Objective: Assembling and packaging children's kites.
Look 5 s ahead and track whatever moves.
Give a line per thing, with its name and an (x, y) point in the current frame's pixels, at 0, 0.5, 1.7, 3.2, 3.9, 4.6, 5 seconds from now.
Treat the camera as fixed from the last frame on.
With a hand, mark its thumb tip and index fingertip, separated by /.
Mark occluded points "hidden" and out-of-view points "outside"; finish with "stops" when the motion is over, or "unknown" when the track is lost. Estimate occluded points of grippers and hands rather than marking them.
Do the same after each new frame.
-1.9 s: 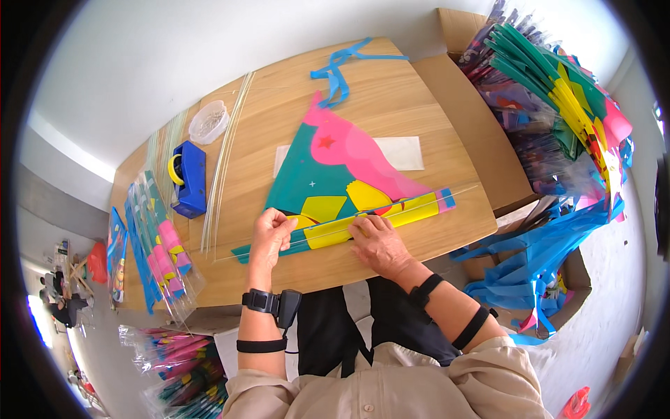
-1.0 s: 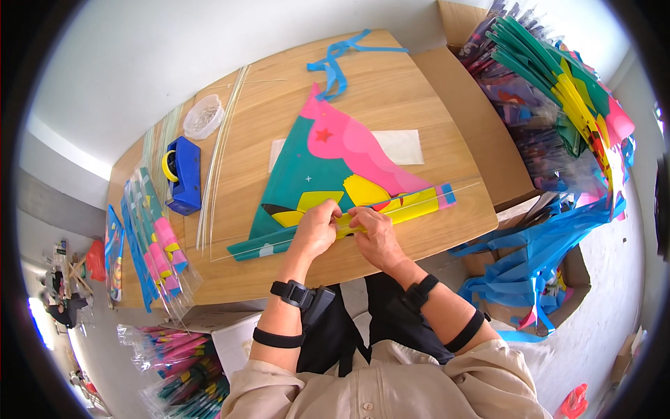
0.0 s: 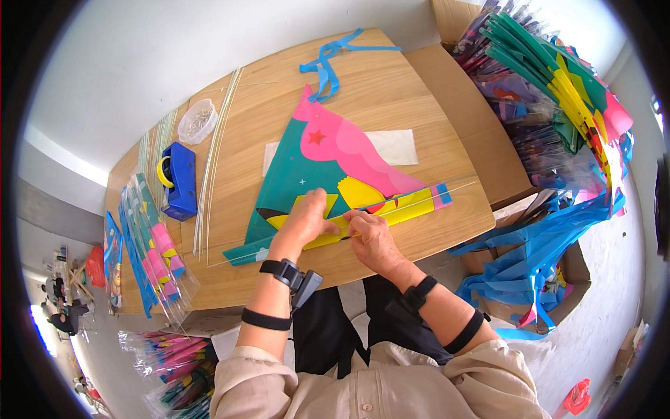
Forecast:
teal, pink and yellow kite with blue tail: (330, 185) (329, 187) (339, 201) (350, 211) (371, 204) (342, 214) (357, 214)
thin white kite rod: (343, 225) (334, 227) (345, 239) (376, 233) stops
left hand: (333, 224)/(323, 205) (271, 219)/(255, 207) (260, 249)/(258, 241) (242, 235)/(245, 224) (395, 156)/(398, 152) (192, 240)/(190, 229) (393, 172)/(380, 165)
right hand: (357, 237)/(352, 232) (353, 240)/(351, 236) (354, 248)/(354, 241) (376, 223)/(382, 195) stops

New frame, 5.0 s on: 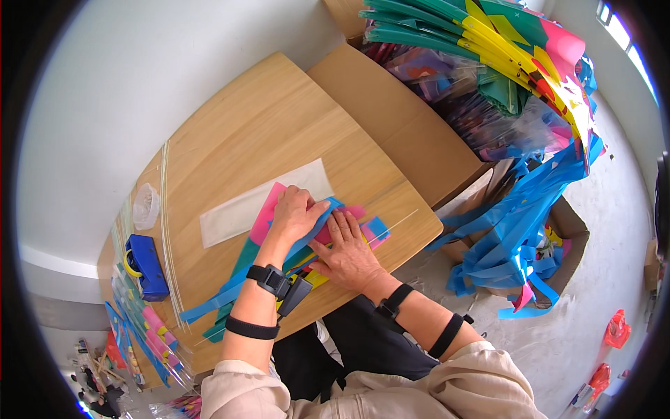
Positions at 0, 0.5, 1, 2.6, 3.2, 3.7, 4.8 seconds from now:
teal, pink and yellow kite with blue tail: (294, 260) (300, 263) (297, 265) (301, 263) (297, 261) (294, 258) (280, 263)
left hand: (320, 205)/(307, 201) (321, 224)/(305, 227) (323, 228)/(308, 237) (322, 227)/(314, 227) (309, 242)/(302, 231) (284, 259)/(272, 259) (236, 295)/(228, 284)
right hand: (313, 266)/(312, 239) (314, 266)/(316, 242) (315, 265)/(318, 242) (314, 263)/(318, 241) (318, 256)/(327, 214) (314, 253)/(321, 215) (317, 251)/(320, 215)

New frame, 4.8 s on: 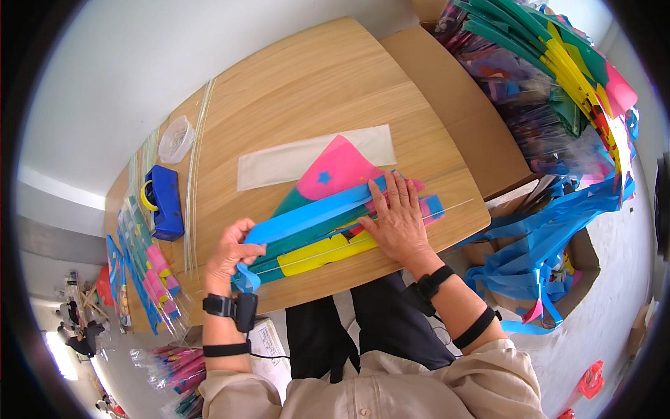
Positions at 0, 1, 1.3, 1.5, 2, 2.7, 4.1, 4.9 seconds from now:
left hand: (266, 248)/(258, 234) (290, 220)/(285, 203) (286, 214)/(278, 211) (287, 225)/(280, 222) (284, 232)/(276, 230) (267, 207)/(266, 216) (296, 255)/(278, 250) (284, 245)/(274, 246)

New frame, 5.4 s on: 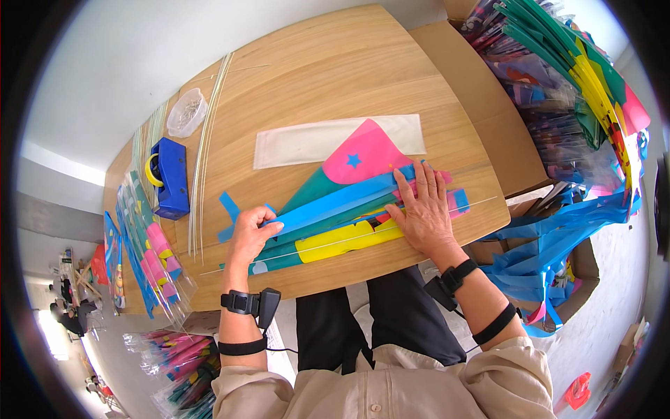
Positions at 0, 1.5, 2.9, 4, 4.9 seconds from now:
teal, pink and yellow kite with blue tail: (342, 208) (348, 193) (346, 208) stops
left hand: (281, 225)/(275, 225) (292, 228)/(281, 225) (299, 190)/(290, 212) (302, 186)/(292, 217) (300, 253)/(296, 227)

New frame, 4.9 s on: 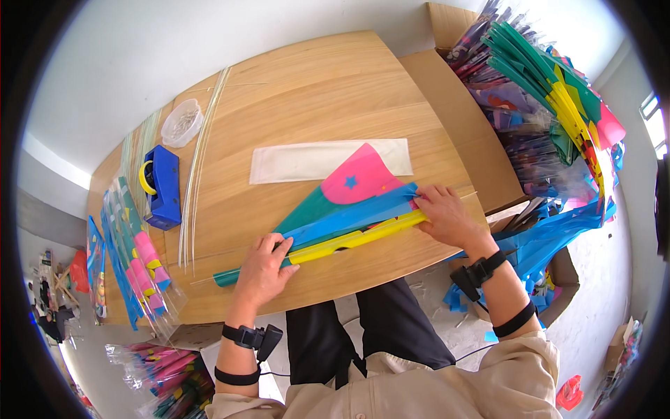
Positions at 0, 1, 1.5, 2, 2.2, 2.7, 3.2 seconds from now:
teal, pink and yellow kite with blue tail: (337, 223) (332, 220) (330, 220) (287, 174) (285, 181) (227, 247) (233, 244)
thin white kite rod: (340, 241) (459, 177) (450, 177) (379, 304) (336, 362) (227, 101) (232, 104)
left hand: (293, 267)/(289, 242) (287, 232)/(279, 232) (288, 225)/(280, 226) (259, 232)/(248, 219) (296, 248)/(295, 247) (235, 309)/(234, 308) (241, 311)/(238, 311)
right hand: (422, 220)/(419, 203) (398, 202)/(390, 176) (376, 201)/(368, 191) (342, 219)/(346, 216) (300, 244)/(305, 243) (379, 177)/(386, 158) (390, 155)/(393, 162)

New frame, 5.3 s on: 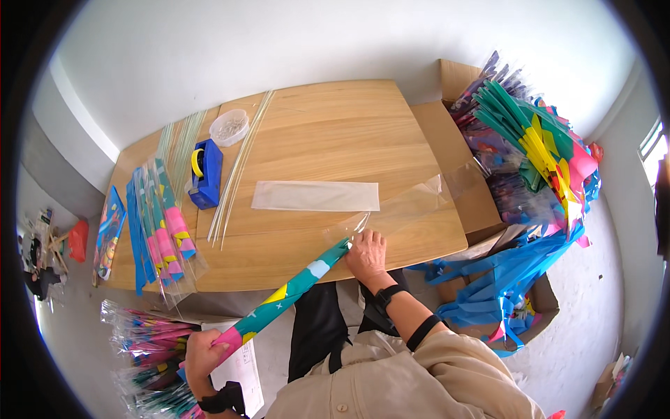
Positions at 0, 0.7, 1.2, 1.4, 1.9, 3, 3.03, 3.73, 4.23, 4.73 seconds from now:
teal, pink and yellow kite with blue tail: (277, 300) (312, 293) (333, 202) (308, 221) (312, 227) (358, 204) (359, 205) (364, 195) (371, 190) (372, 183)
thin white kite rod: hidden hidden hidden hidden (319, 336) (322, 297) (322, 298) (317, 276) hidden hidden
clear plastic sleeve: (417, 201) (418, 218) (364, 136) (317, 179) (315, 198) (364, 194) stops
left hand: (228, 349)/(221, 344) (269, 326)/(263, 322) (302, 261)/(289, 247) (302, 253)/(290, 240) (318, 349)/(318, 330) (316, 318)/(315, 314) (317, 318)/(316, 314) (316, 296)/(311, 290) (312, 278)/(315, 283) (324, 267)/(333, 271)
right hand: (351, 249)/(358, 242) (351, 278)/(354, 274) (312, 279)/(311, 266) (309, 255)/(310, 248) (314, 254)/(316, 250) (334, 272)/(334, 262) (333, 273)/(333, 262) (326, 288)/(324, 277) (343, 274)/(342, 266) (339, 266)/(336, 259)

